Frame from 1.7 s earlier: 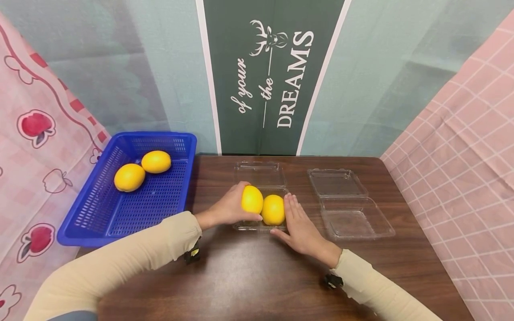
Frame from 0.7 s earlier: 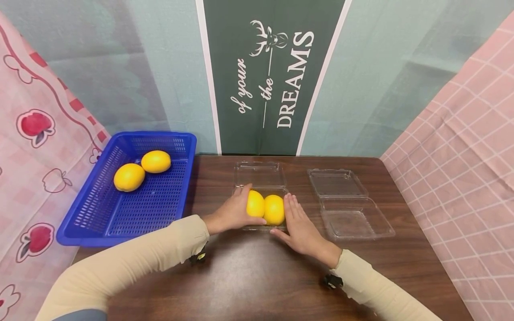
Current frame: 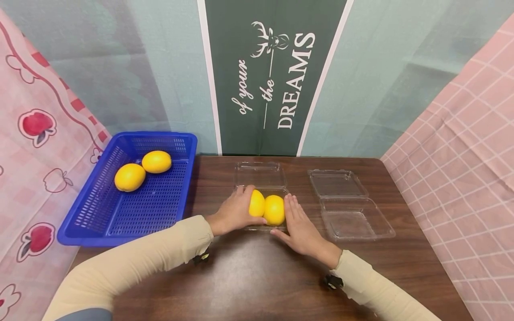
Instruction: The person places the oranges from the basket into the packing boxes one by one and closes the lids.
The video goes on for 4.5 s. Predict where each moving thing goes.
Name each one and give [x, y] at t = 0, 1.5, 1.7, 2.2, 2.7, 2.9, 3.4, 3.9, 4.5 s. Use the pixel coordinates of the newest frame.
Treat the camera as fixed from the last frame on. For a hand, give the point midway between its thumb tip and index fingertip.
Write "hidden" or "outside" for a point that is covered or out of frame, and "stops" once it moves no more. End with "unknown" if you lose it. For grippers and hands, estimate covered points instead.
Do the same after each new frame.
left hand: [266, 207] [262, 204] [262, 203] [260, 196] [260, 197] [260, 197] [260, 195] [257, 180] [246, 169]

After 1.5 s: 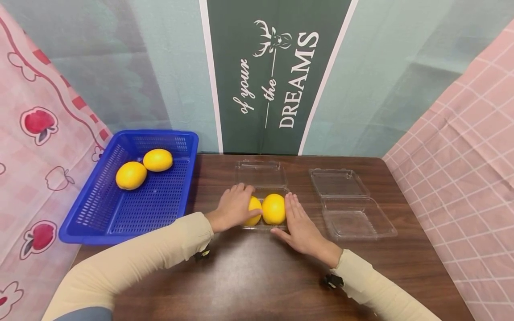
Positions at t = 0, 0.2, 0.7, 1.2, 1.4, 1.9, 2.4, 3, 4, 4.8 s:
left hand: [263, 204] [263, 204] [261, 197] [261, 197] [261, 197] [261, 196] [258, 180] [247, 169] [240, 167] [243, 162]

